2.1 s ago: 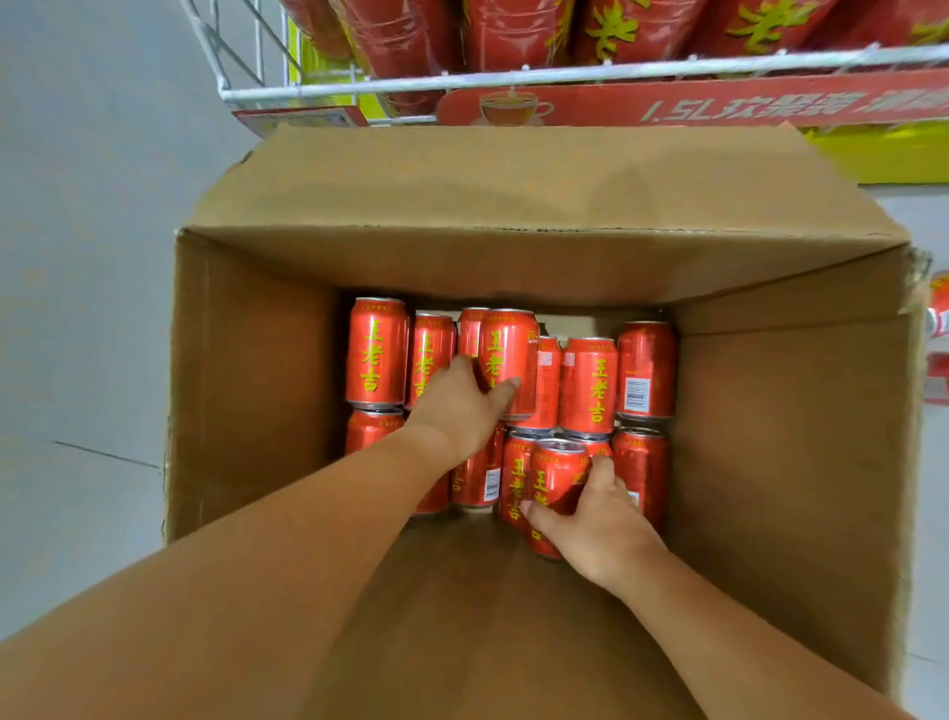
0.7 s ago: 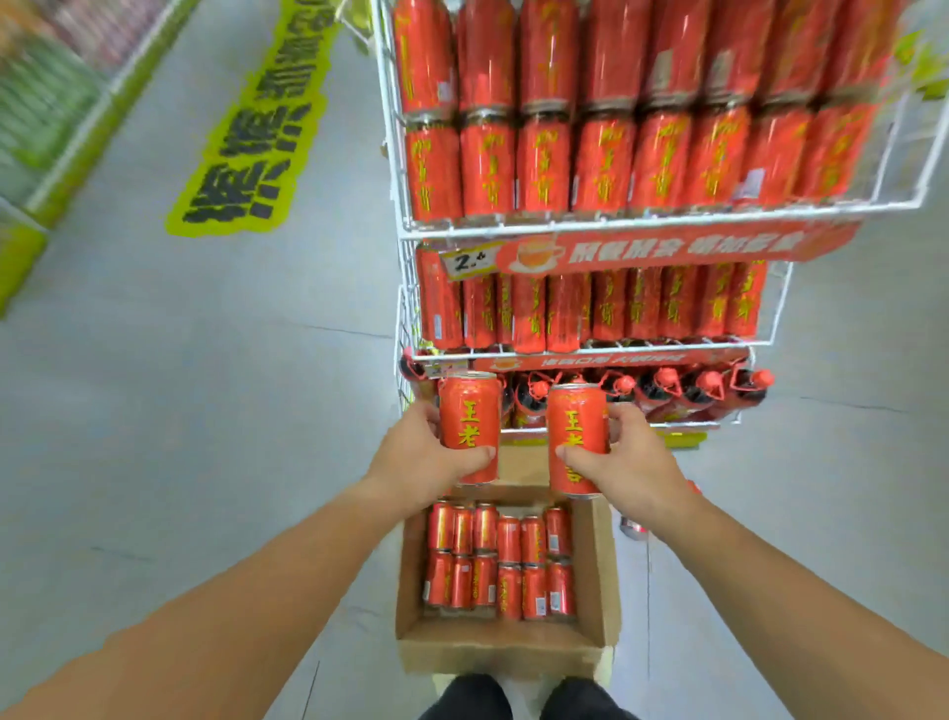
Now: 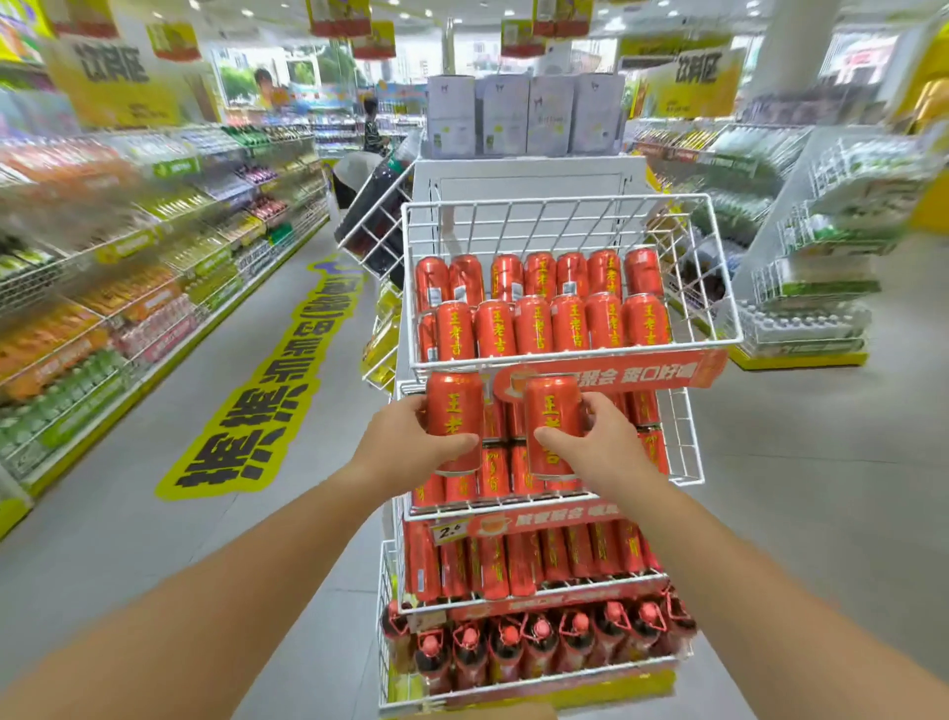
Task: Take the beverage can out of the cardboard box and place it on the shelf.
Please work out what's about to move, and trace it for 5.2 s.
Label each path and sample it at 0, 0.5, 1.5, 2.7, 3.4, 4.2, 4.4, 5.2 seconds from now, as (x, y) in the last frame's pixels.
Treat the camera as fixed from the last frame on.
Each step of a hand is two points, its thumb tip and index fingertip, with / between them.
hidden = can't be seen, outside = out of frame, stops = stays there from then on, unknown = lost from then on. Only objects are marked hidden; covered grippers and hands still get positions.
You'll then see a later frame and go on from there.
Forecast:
red beverage can: (454, 422) (461, 272) (453, 271) stops
red beverage can: (553, 426) (541, 276) (486, 279) (491, 272) stops
left hand: (476, 441)/(459, 421) (485, 279)/(455, 269) (465, 274)/(456, 267) (472, 306)/(450, 269) (482, 325)/(447, 277) (463, 482)/(433, 412) (464, 538)/(434, 477) outside
right hand: (535, 425)/(560, 402) (535, 267)/(557, 252) (487, 265)/(506, 258) (498, 276)/(512, 239) (503, 307)/(506, 269) (490, 464)/(506, 417) (494, 521)/(509, 479) outside

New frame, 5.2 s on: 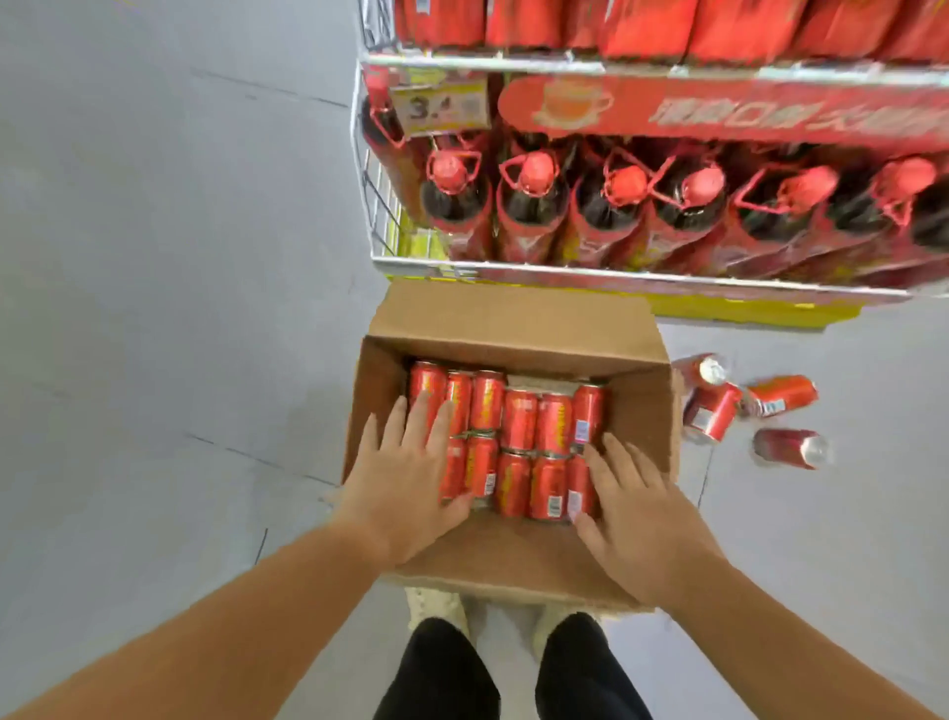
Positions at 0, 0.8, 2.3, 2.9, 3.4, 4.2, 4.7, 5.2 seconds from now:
red beverage can: hidden (420, 456) (423, 428) hidden hidden hidden hidden hidden
red beverage can: (427, 387) (427, 387) (557, 407) hidden hidden hidden hidden hidden
left hand: (477, 483)/(445, 394) (438, 477)/(401, 452) (456, 468)/(421, 418) unknown
right hand: (570, 492)/(584, 435) (442, 419)/(461, 382) (526, 410)/(563, 380) unknown

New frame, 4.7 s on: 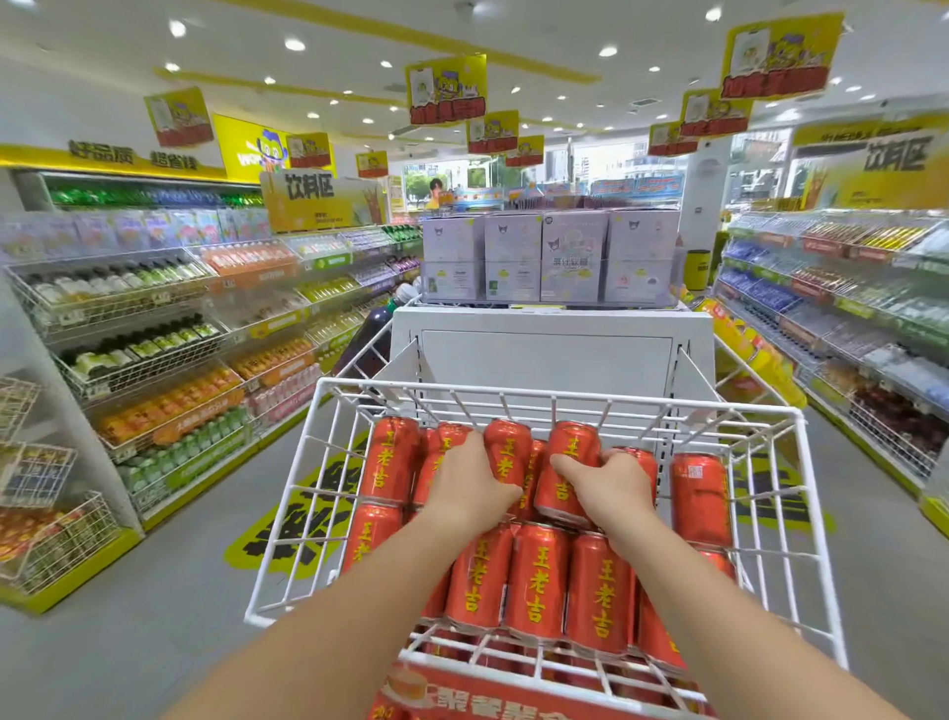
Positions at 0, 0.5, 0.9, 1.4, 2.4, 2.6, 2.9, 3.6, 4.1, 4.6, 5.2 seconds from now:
left hand: (521, 489)/(492, 458) (522, 477)/(471, 433) (510, 477)/(471, 431) (488, 510)/(457, 447) outside outside outside outside outside outside outside
right hand: (550, 458)/(575, 474) (536, 461)/(581, 442) (534, 463)/(581, 446) (542, 510)/(578, 459) outside outside outside outside outside outside outside

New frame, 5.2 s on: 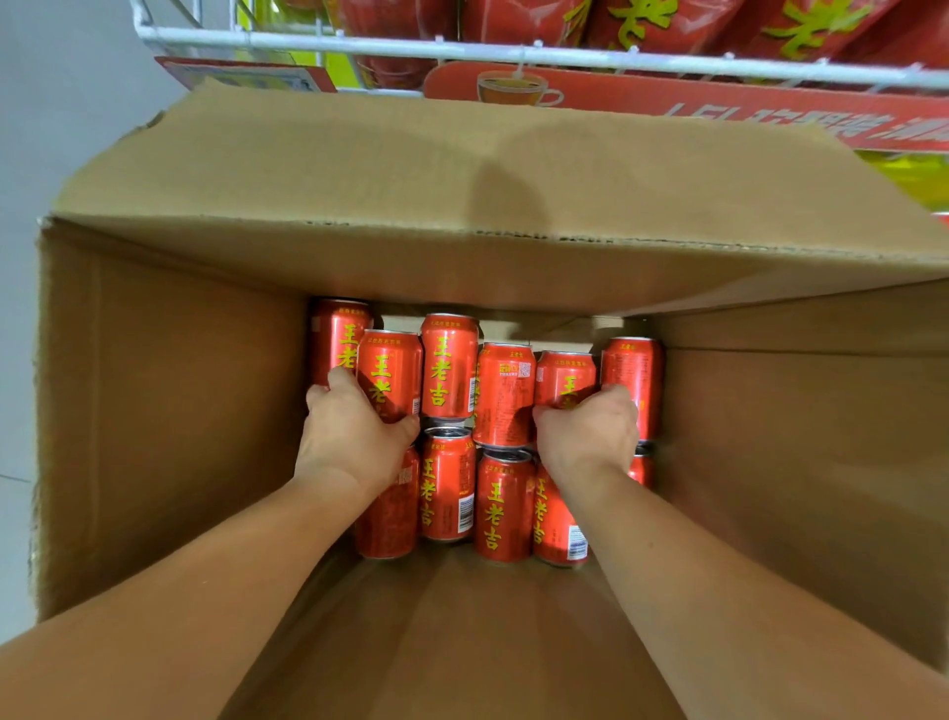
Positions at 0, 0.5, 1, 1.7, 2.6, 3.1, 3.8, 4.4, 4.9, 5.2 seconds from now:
red beverage can: (389, 380) (377, 386) (411, 407) hidden hidden hidden hidden hidden hidden hidden
red beverage can: (565, 395) (550, 402) (557, 421) hidden hidden hidden hidden hidden hidden hidden
left hand: (417, 412)/(353, 368) (410, 426)/(349, 387) (449, 451)/(390, 400) unknown
right hand: (543, 406)/(588, 394) (521, 414)/(559, 394) (525, 448)/(571, 397) unknown

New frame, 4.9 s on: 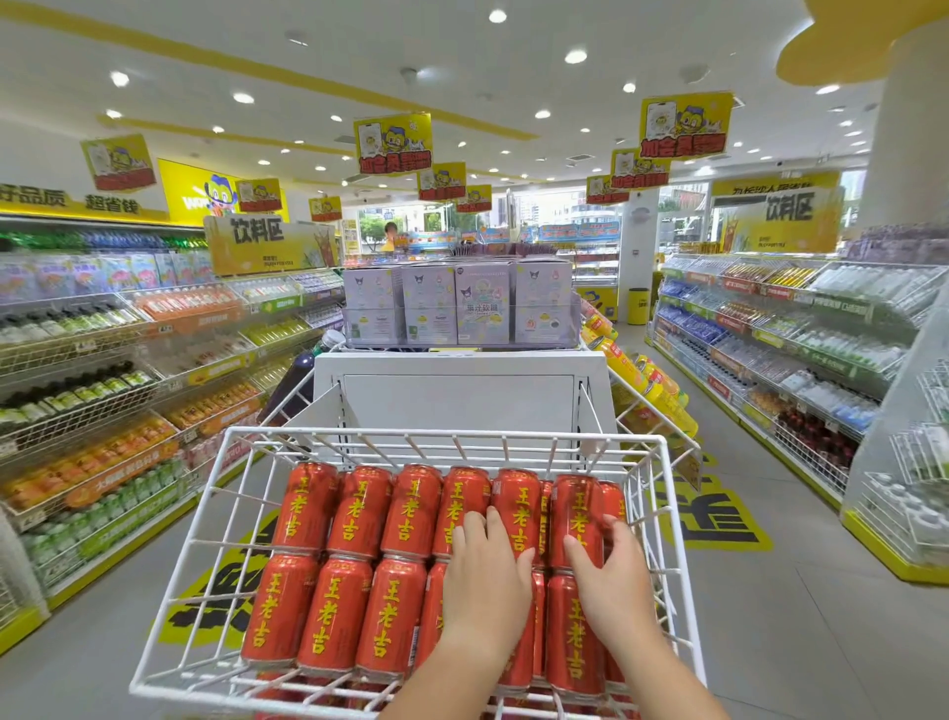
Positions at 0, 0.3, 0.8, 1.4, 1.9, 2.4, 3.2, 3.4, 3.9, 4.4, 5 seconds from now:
left hand: (531, 540)/(490, 500) (530, 555)/(492, 512) (493, 600)/(460, 517) outside/(275, 655) outside outside outside outside outside outside outside
right hand: (570, 534)/(604, 511) (572, 535)/(607, 511) (531, 572)/(572, 511) outside/(422, 661) outside outside outside outside outside outside outside

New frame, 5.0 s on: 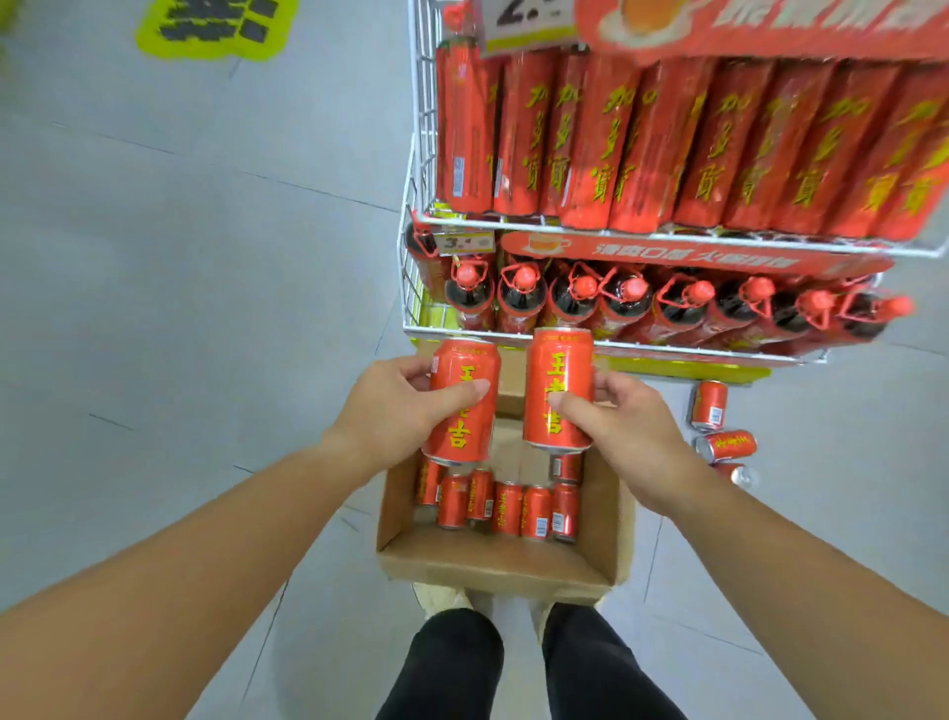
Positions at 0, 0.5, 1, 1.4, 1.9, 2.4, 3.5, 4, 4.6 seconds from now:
red beverage can: (463, 401) outside hidden hidden hidden hidden hidden hidden hidden
red beverage can: (559, 389) outside hidden hidden hidden hidden hidden hidden hidden

